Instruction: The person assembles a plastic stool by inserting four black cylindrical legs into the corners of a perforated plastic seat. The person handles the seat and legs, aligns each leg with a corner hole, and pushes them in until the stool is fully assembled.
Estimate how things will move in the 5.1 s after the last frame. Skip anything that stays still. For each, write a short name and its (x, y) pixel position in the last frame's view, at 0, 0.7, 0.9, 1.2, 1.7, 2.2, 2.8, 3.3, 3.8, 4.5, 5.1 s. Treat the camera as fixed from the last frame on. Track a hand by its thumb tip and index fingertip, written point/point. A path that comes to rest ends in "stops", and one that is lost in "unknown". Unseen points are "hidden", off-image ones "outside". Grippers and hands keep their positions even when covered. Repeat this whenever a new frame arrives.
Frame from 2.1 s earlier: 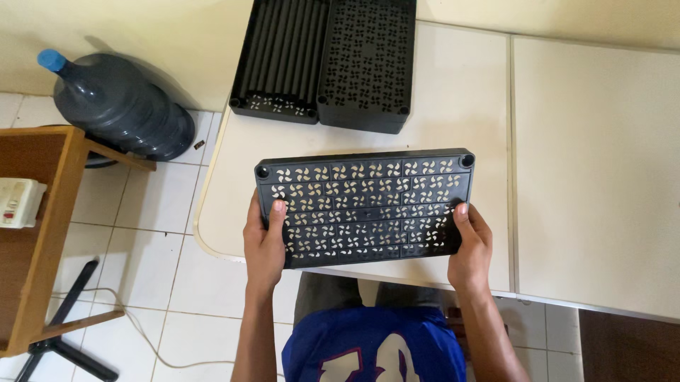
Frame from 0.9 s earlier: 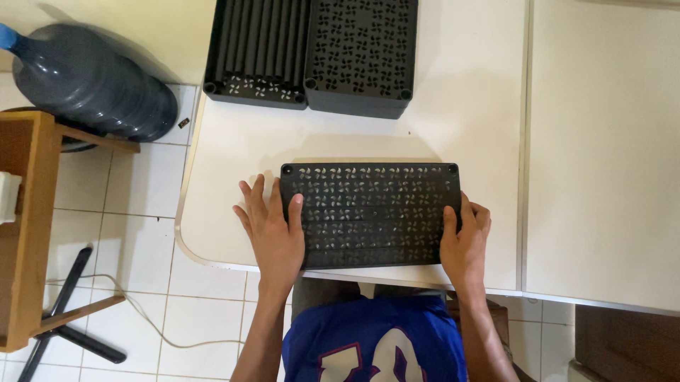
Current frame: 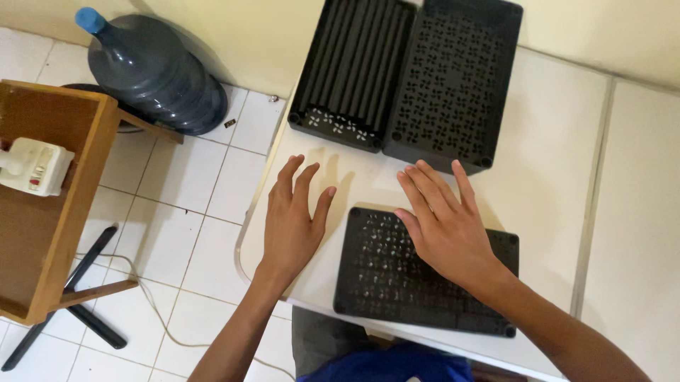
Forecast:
black cylindrical leg: hidden hidden hidden hidden (361, 72) (423, 177) (427, 252) (426, 257) (433, 261) (485, 306) (451, 295)
left hand: (331, 192)/(313, 166) (336, 130)/(321, 115) (330, 126)/(323, 114) (329, 130)/(322, 117) (331, 152)/(324, 136) (388, 269)/(381, 242) (417, 342)/(418, 325) (422, 346)/(425, 332) (422, 350)/(421, 332) (388, 313)/(391, 295) (364, 287)/(371, 273)
right hand: (398, 213)/(402, 176) (347, 144)/(352, 106) (344, 143)/(349, 106) (343, 146)/(350, 108) (360, 159)/(363, 129) (422, 225)/(419, 197) (431, 297)/(429, 274) (431, 307)/(432, 284) (433, 311)/(436, 287) (454, 312)/(466, 295) (493, 304)/(491, 288)

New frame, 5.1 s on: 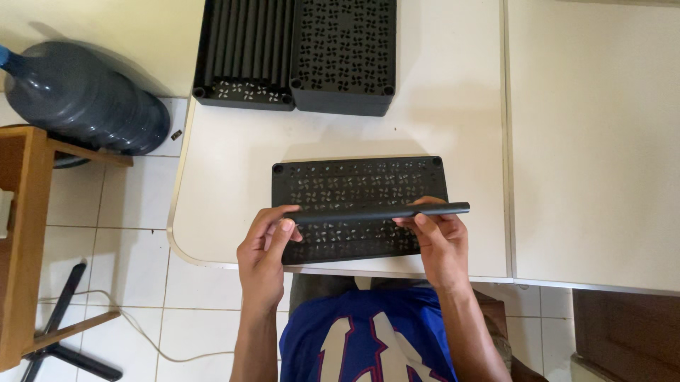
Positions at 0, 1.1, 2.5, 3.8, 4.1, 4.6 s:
black cylindrical leg: (376, 213) (358, 169) (277, 134) stops
left hand: (290, 221)/(297, 209) (268, 207)/(268, 196) (285, 171)/(275, 158) (280, 168)/(271, 151) stops
right hand: (419, 216)/(416, 203) (351, 179)/(355, 159) (262, 151)/(259, 136) (266, 151)/(263, 136) (263, 152)/(259, 136) (270, 152)/(258, 141)

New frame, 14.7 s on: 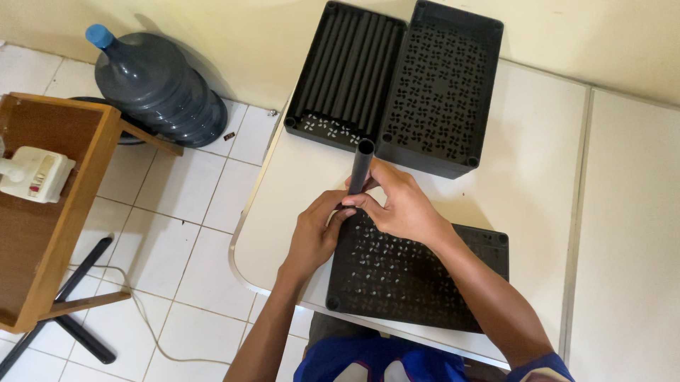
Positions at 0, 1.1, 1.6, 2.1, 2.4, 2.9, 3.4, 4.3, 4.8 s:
black perforated plastic seat: (420, 270) (428, 263) (489, 266) (508, 277) stops
black cylindrical leg: (358, 175) (375, 170) (454, 175) (482, 191) stops
left hand: (352, 210)/(352, 196) (363, 223)/(354, 194) (424, 253)/(413, 223) (442, 264)/(435, 236) (424, 262)/(421, 241) (356, 267)/(352, 245) (327, 187)/(321, 171) (343, 123)/(333, 125) (330, 154)/(324, 160)
right hand: (345, 199)/(351, 181) (366, 194)/(361, 177) (434, 194)/(433, 179) (460, 207)/(461, 182) (455, 239)/(482, 206) (383, 266)/(393, 230) (345, 180)/(353, 154) (346, 156)/(353, 131) (348, 157)/(350, 139)

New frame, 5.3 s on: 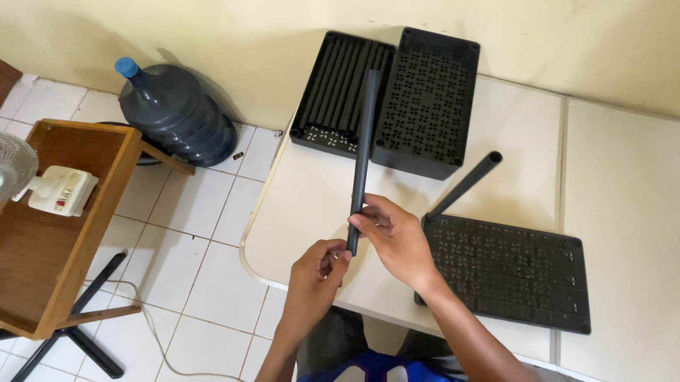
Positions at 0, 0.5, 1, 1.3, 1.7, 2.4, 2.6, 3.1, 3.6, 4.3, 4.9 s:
black cylindrical leg: (362, 162) (454, 226) (452, 254) (453, 271) (450, 287) (448, 293) stops
left hand: (348, 255)/(348, 250) (416, 302)/(418, 291) (470, 296)/(456, 276) (472, 297)/(456, 273) (462, 309)/(456, 289) (469, 312)/(460, 289) (463, 310)/(458, 293) (468, 314)/(461, 294) (466, 311)/(462, 295) stops
right hand: (357, 221)/(358, 201) (436, 295)/(443, 268) (433, 296)/(440, 274) (433, 303)/(438, 286) (431, 310)/(438, 294) (429, 308)/(432, 290) (428, 307)/(430, 288) (428, 308)/(426, 292) stops

